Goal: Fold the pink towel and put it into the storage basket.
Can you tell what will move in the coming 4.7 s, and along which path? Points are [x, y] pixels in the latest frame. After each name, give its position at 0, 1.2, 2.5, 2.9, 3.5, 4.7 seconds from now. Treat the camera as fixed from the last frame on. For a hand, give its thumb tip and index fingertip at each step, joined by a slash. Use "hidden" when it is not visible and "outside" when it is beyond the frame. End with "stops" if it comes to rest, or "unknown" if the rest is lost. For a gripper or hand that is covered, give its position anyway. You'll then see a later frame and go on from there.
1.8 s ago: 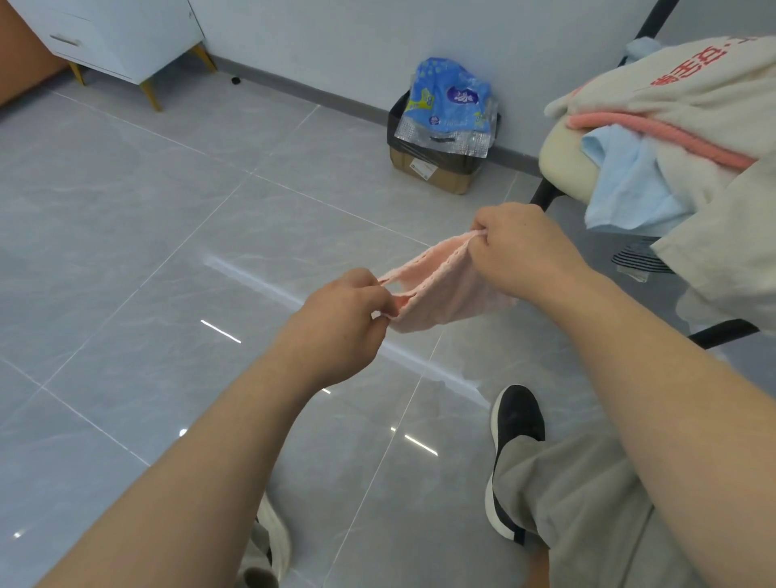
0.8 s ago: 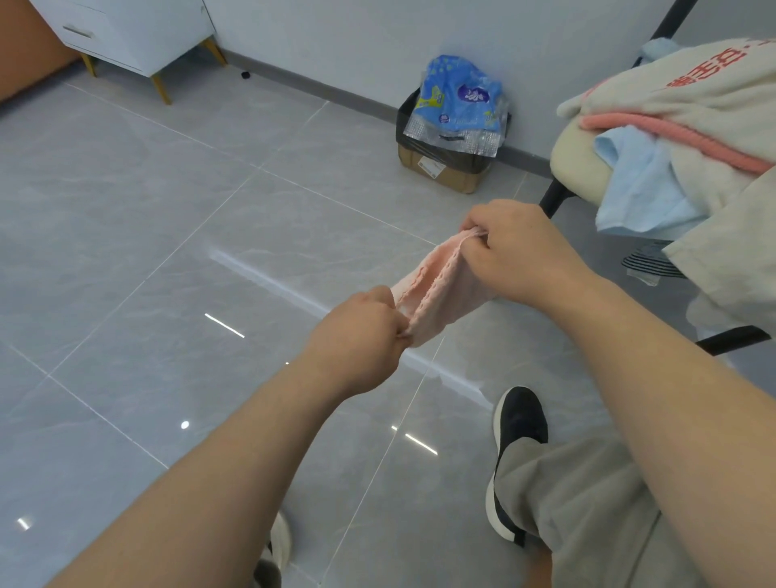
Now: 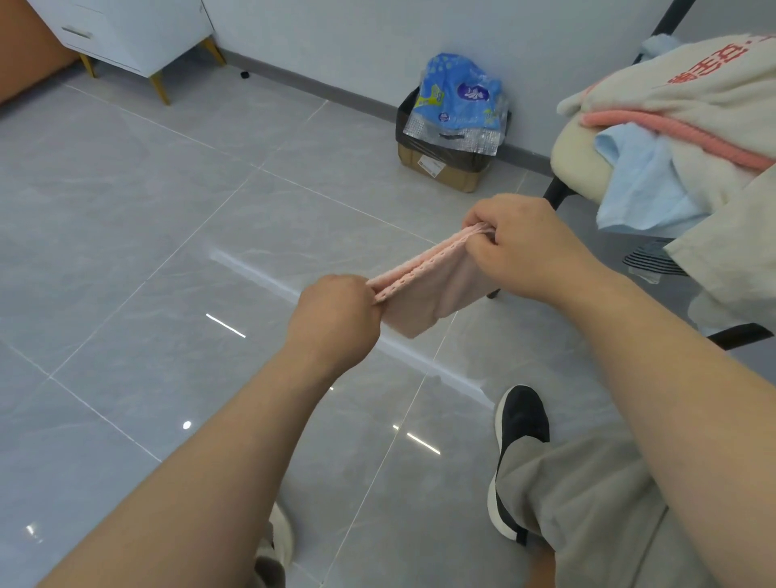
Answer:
light pink towel: [430, 285] [406, 318] [428, 281] [434, 275] [446, 283] [416, 247]
left hand: [372, 295]/[367, 312] [391, 258]/[401, 257] [348, 328]/[378, 302] [345, 291]/[372, 286] [379, 284]/[384, 297] [368, 217]/[377, 246]
right hand: [479, 228]/[462, 233] [413, 293]/[411, 269] [444, 214]/[444, 219] [456, 206]/[453, 215] [459, 212]/[462, 226] [464, 199]/[459, 194]

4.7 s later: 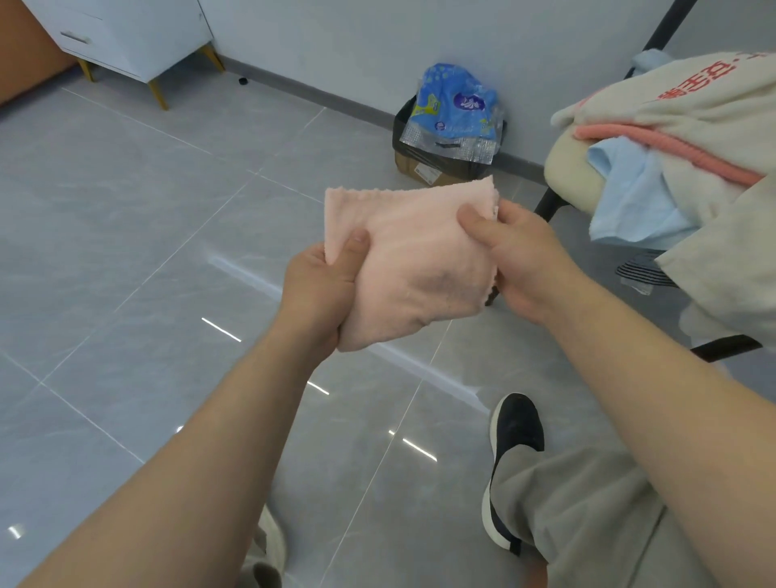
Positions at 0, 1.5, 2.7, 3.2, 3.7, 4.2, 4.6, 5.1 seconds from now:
light pink towel: [410, 258] [419, 240] [404, 303] [373, 354] [75, 234] outside outside outside
left hand: [363, 229]/[371, 258] [364, 243]/[367, 216] [369, 312]/[380, 304] [325, 366]/[336, 362] outside outside outside outside
right hand: [458, 212]/[453, 206] [485, 237]/[452, 218] [439, 296]/[426, 293] [403, 340]/[400, 341] [202, 177]/[198, 195] outside outside outside

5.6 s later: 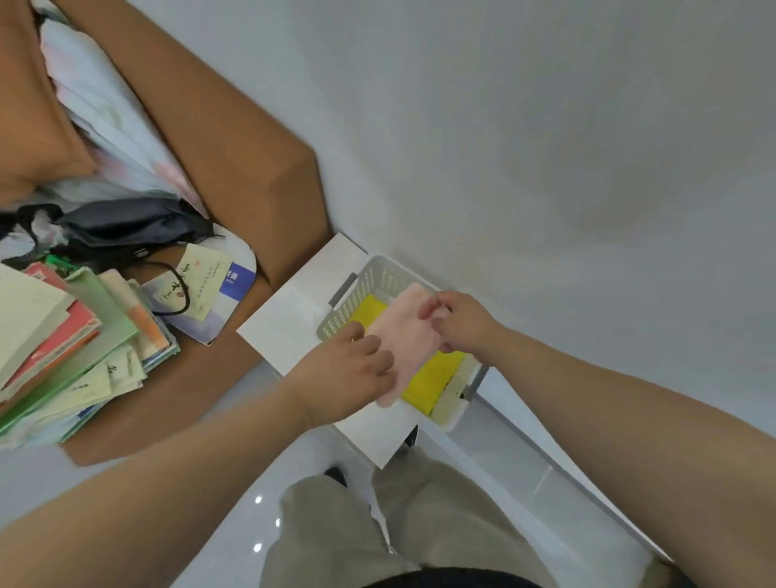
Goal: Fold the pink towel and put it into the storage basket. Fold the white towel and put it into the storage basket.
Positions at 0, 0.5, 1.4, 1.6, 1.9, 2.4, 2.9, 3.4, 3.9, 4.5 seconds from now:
light pink towel: [405, 337] [373, 303] [358, 310] [360, 311] [356, 316] [354, 321] [373, 315] [373, 315] hidden hidden
left hand: [360, 369]/[362, 383] [354, 335]/[356, 339] [348, 360]/[345, 363] [347, 354]/[351, 353] [353, 359]/[348, 364] [358, 364]/[350, 366] [364, 351]/[358, 362] outside unknown
right hand: [443, 321]/[423, 319] [391, 307]/[381, 298] [365, 311]/[371, 296] [353, 319]/[370, 290] [362, 310]/[374, 286] [360, 307]/[372, 291] [427, 378]/[420, 371] outside unknown

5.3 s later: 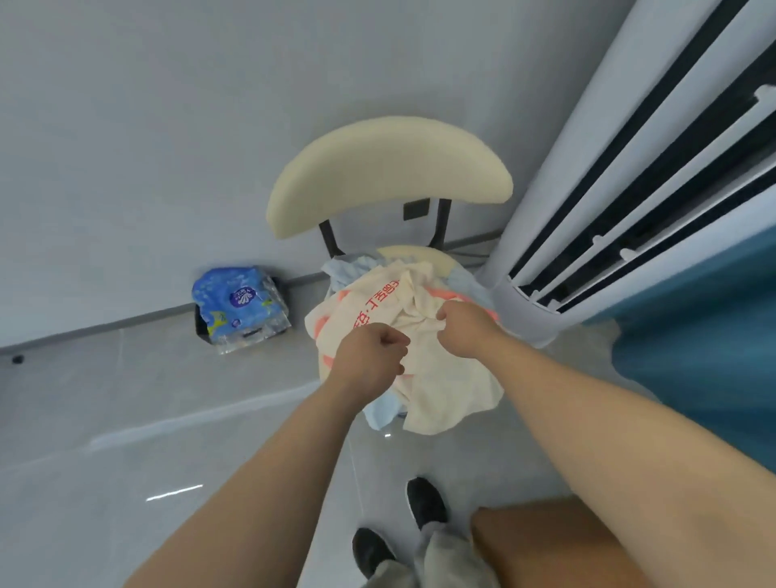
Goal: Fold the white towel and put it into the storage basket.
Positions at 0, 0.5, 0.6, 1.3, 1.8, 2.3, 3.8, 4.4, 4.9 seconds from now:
white towel with red lettering: [412, 333] [416, 334] [417, 337] [375, 477] [289, 484] [319, 511] [307, 480] [319, 462] [320, 491]
left hand: [394, 349]/[408, 347] [396, 391]/[410, 384] [399, 405]/[412, 400] [462, 545]/[425, 519] outside outside/[253, 587] [269, 583]/[269, 551] [344, 538]/[339, 548] [288, 572]/[303, 540]
right hand: [447, 330]/[440, 317] [428, 316]/[426, 299] [418, 318]/[423, 305] outside/[395, 576] [299, 530]/[290, 520] [303, 502]/[279, 499] [313, 499]/[301, 485] [318, 507]/[300, 486] [328, 479]/[324, 471]

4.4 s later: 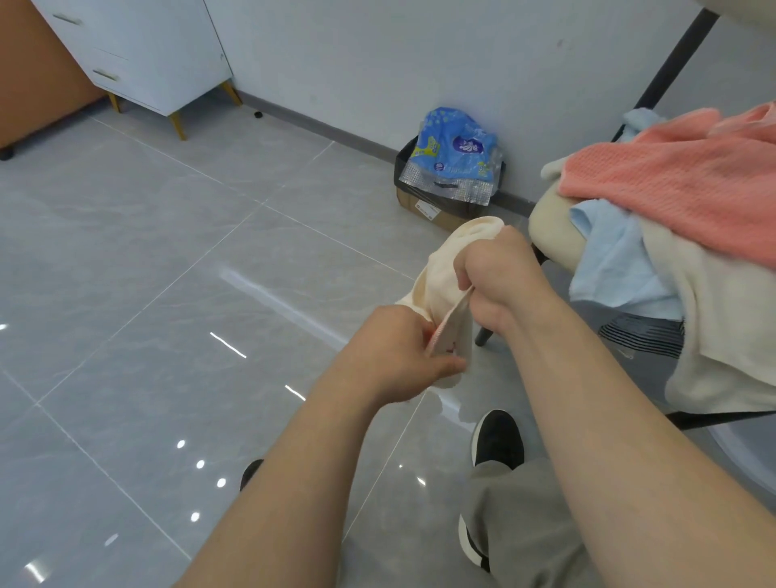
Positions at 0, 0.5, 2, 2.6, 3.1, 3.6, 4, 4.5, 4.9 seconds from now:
white towel with red lettering: [445, 303] [413, 341] [407, 348] [393, 339] [385, 354] [399, 330] [402, 340] [411, 350] [414, 341]
left hand: [457, 359]/[437, 366] [361, 316]/[405, 305] [388, 272]/[366, 259] [377, 276]/[351, 266] [380, 272]/[349, 265] [365, 286]/[383, 284] [403, 289]/[392, 304] [408, 307]/[404, 317] [408, 323]/[373, 346]
right hand: [462, 283]/[457, 244] [489, 279]/[486, 273] [397, 261]/[391, 258] [391, 276]/[392, 269] [390, 274]/[389, 269] [402, 253]/[399, 250] [406, 257]/[396, 243] [433, 241]/[425, 236] [454, 237]/[451, 231]

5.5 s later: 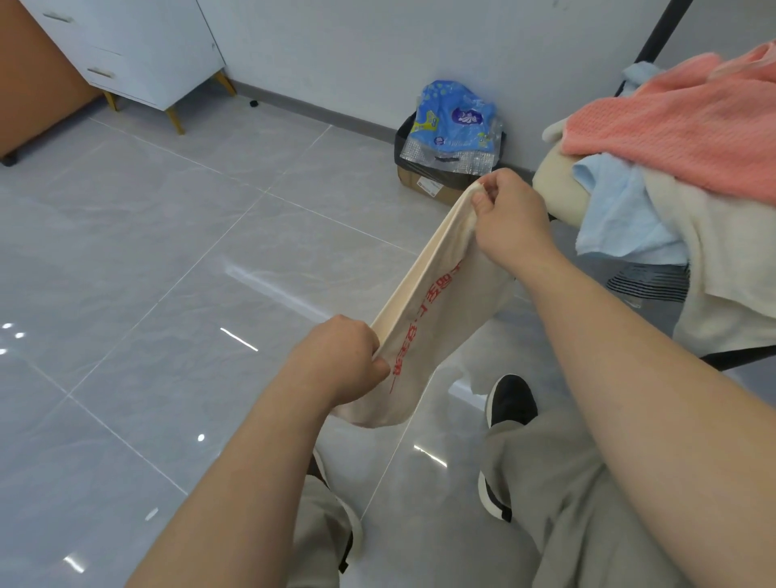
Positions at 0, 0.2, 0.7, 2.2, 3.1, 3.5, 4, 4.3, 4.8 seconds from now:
white towel with red lettering: [430, 315] [429, 312] [431, 320] [417, 337] [370, 324] [367, 348] [374, 332] [374, 339] [379, 354]
left hand: [378, 357]/[358, 372] [359, 375]/[346, 386] [331, 396]/[305, 403] [335, 353]/[324, 354] [260, 312]/[275, 312] [260, 306]/[261, 323] [264, 320]/[267, 328] [256, 321]/[276, 322] [317, 329]/[270, 352]
right hand: [480, 188]/[477, 186] [483, 187]/[480, 184] [492, 191]/[491, 189] [514, 215]/[512, 208] [484, 268]/[484, 270] [486, 282]/[475, 289] [481, 281]/[473, 288] [441, 304]/[470, 297] [425, 312]/[474, 302]

